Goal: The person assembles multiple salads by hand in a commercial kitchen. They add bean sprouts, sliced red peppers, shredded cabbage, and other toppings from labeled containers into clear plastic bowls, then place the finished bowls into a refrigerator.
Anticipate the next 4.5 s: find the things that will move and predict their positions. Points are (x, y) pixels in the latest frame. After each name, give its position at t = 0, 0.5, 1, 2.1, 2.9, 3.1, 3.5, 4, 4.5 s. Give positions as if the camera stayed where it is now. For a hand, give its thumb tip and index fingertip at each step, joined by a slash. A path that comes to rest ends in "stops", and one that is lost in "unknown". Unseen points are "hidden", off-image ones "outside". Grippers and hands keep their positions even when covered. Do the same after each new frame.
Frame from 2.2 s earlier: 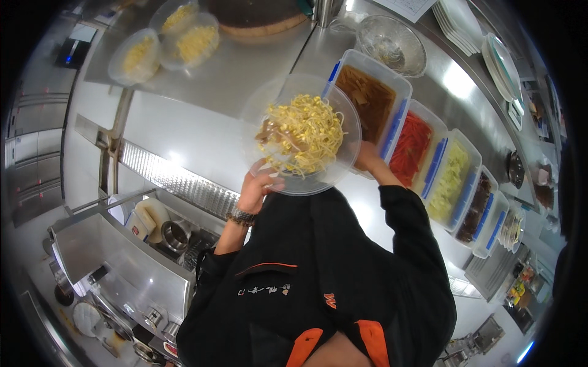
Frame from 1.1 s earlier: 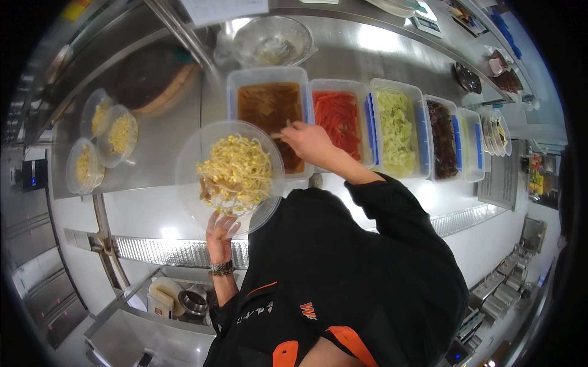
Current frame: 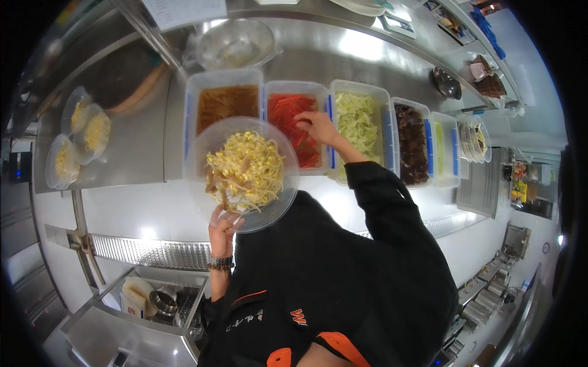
clear plastic bowl of bean sprouts: (242, 174) (270, 166) (276, 166) (326, 168) (330, 173) (347, 168) (369, 172) (372, 175) (385, 167)
handful of red pepper strips: (300, 131) (267, 168) (272, 168) (319, 162) (329, 174) (343, 166) (366, 169) (370, 175) (379, 165)
handful of chopped cabbage: hidden hidden hidden (327, 169) (317, 191) (335, 182) (359, 185) (365, 189) (374, 179)
handful of dark brown slices: hidden hidden hidden hidden hidden hidden (394, 156) (415, 148) (414, 161)
left hand: (230, 222)/(224, 205) (246, 207)/(241, 188) (262, 216)/(257, 196) (311, 212)/(302, 194) (314, 215)/(309, 196) (330, 211)/(326, 191) (355, 215)/(350, 196) (364, 217)/(358, 200) (372, 204)/(366, 189)
right hand: (298, 123)/(296, 118) (300, 138)/(287, 125) (347, 148)/(351, 122) (375, 141)/(369, 120) (386, 149)/(384, 131) (403, 148)/(402, 127) (394, 164)/(390, 150) (415, 146)/(414, 141) (427, 164)/(423, 156)

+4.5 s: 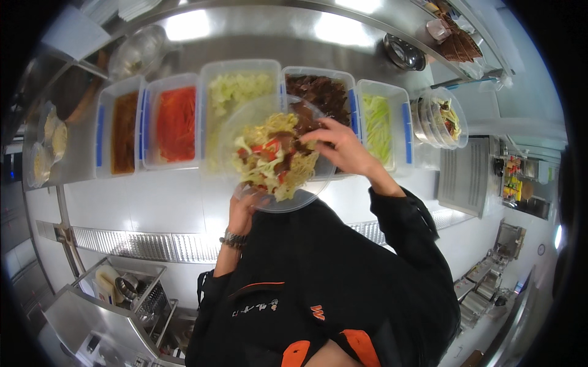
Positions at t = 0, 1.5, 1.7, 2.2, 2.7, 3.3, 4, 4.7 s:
clear plastic bowl of bean sprouts: (277, 153) (317, 170) (319, 166) (322, 156) (324, 152) (320, 154) (377, 128) (450, 120)
handful of red pepper strips: (268, 151) (313, 166) (318, 166) (319, 153) (323, 156) (319, 157) (377, 130) (447, 120)
handful of chopped cabbage: (260, 168) (313, 187) (315, 186) (317, 174) (314, 166) (307, 168) (364, 126) (439, 114)
handful of dark brown slices: (294, 140) (322, 155) (324, 152) (329, 144) (327, 142) (326, 141) (389, 119) (457, 120)
handful of green celery strips: hidden (361, 154) (371, 144) (397, 134) (325, 150) (330, 158) (377, 140) (445, 125)
left hand: (254, 198)/(253, 180) (305, 217)/(298, 197) (307, 214)/(301, 194) (305, 201)/(304, 184) (307, 195)/(305, 182) (303, 200)/(300, 183) (352, 153)/(351, 143) (417, 172)/(413, 165)
right hand: (321, 144)/(309, 133) (362, 160)/(357, 149) (372, 148)/(368, 141) (398, 134)/(394, 128) (378, 130)/(380, 116) (387, 141)/(384, 133) (406, 154)/(406, 142) (460, 143)/(463, 145)

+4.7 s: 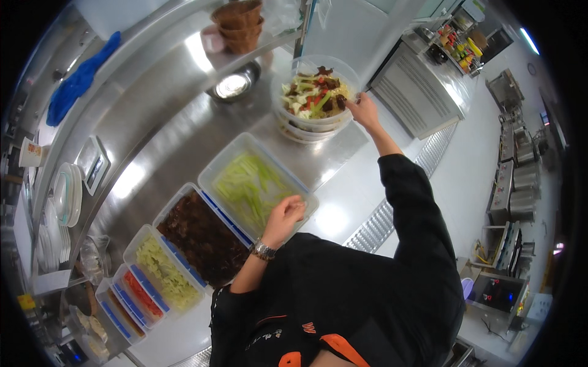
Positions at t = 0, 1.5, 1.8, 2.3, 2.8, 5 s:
clear plastic bowl of bean sprouts: (317, 93) (312, 104) (315, 107) (346, 77) (344, 68) (348, 58)
handful of red pepper strips: (314, 97) (293, 120) (293, 123) (323, 99) (333, 96) hidden
handful of chopped cabbage: (301, 101) (280, 117) (281, 120) (310, 94) (318, 92) hidden
handful of dark brown slices: (323, 84) (303, 117) (306, 120) (339, 100) (354, 103) hidden
handful of green celery strips: (317, 104) (287, 129) (298, 117) (319, 96) (328, 96) hidden
left hand: (302, 205)/(301, 196) (262, 126)/(266, 124) (269, 125)/(274, 125) (304, 85)/(315, 91) (314, 77)/(327, 83) (451, 151)/(444, 156)
right hand: (348, 102)/(356, 98) (331, 98)/(320, 105) (332, 101)/(322, 107) (366, 99)/(357, 100) (378, 106)/(369, 104) (407, 83)/(401, 78)

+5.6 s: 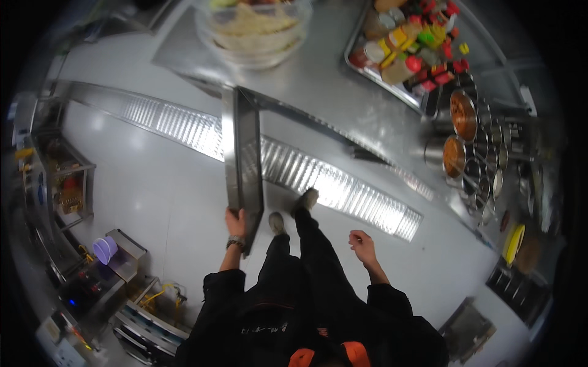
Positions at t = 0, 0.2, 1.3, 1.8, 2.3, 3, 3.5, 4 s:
clear plastic bowl of bean sprouts: (253, 9) (253, 9) (271, 21) (250, 83) (252, 198) (279, 147) (296, 129) (297, 120)
stack of clear salad bowls: (254, 39) (254, 39) (265, 52) hidden hidden (283, 161) (294, 148) (293, 136)
stainless steel refrigerator door: (243, 165) (227, 159) (172, 153) stops
handful of red pepper strips: hidden hidden (286, 36) (253, 101) (269, 212) (286, 142) hidden hidden
handful of chopped cabbage: hidden hidden (282, 23) (237, 84) (244, 204) (274, 135) hidden hidden
handful of dark brown slices: hidden hidden (304, 50) (283, 108) (293, 207) (300, 152) hidden hidden
handful of green celery strips: hidden hidden (278, 38) (246, 106) (264, 213) (285, 144) hidden hidden
left hand: (244, 209)/(234, 206) (212, 207)/(202, 206) (233, 52)/(233, 53) (222, 144)/(218, 134) (247, 246)/(239, 238) (260, 162)/(259, 162) (264, 147)/(264, 144) (263, 142)/(261, 134)
right hand: (350, 236)/(349, 232) (343, 183)/(342, 180) (321, 45)/(322, 45) (297, 84)/(294, 79) (293, 168)/(285, 166) (311, 136)/(307, 136) (323, 125)/(322, 122) (321, 128)/(321, 126)

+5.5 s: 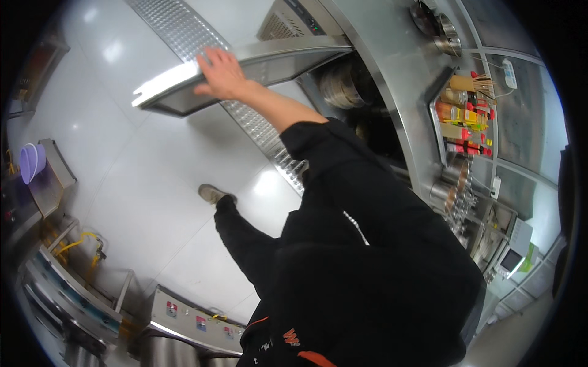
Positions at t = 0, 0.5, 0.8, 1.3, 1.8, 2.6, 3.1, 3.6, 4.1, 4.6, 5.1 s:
stainless steel refrigerator door: (243, 73) (279, 103) (295, 131) (345, 128) (345, 128) hidden hidden hidden hidden hidden hidden
left hand: (257, 296)/(257, 297) (161, 288)/(161, 286) (90, 225)/(87, 218) (81, 167)/(84, 168) (39, 70)/(39, 73) unknown
right hand: (199, 88)/(200, 55) (233, 123)/(229, 110) (284, 181)/(287, 178) (162, 88)/(172, 90) (121, 38)/(126, 42) unknown

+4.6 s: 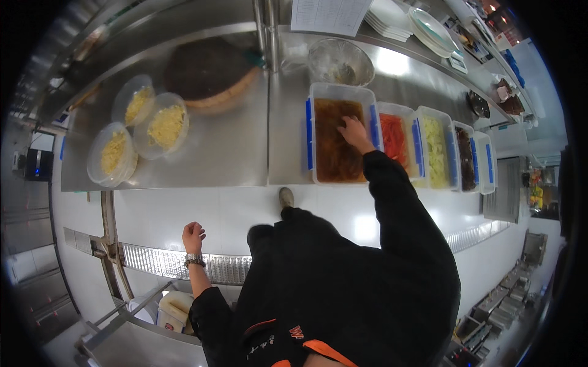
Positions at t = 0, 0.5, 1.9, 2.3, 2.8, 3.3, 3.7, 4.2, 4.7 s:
clear plastic bowl of bean sprouts: (163, 126) (163, 126) (302, 146) (313, 153) (317, 168) (363, 169) (384, 172) (383, 170) (394, 169)
handful of brown pickled strips: hidden (344, 138) (346, 113) (314, 147) (319, 160) (340, 169) (350, 172) (359, 176) (372, 175)
handful of red pepper strips: hidden hidden hidden hidden hidden hidden (387, 152) (407, 144) (372, 166)
left hand: (196, 223)/(196, 222) (161, 161)/(166, 163) (277, 199)/(261, 187) (294, 196)/(278, 183) (299, 208)/(280, 193) (328, 213)/(308, 201) (345, 218)/(324, 208) (351, 211)/(329, 198) (360, 210)/(341, 192)
right hand: (339, 130)/(342, 119) (345, 138)/(345, 134) (346, 106)/(345, 102) (346, 125)/(330, 117) (372, 123)/(366, 102) (377, 165)/(379, 148) (386, 154)/(385, 153) (413, 156)/(406, 147) (429, 156)/(430, 144)

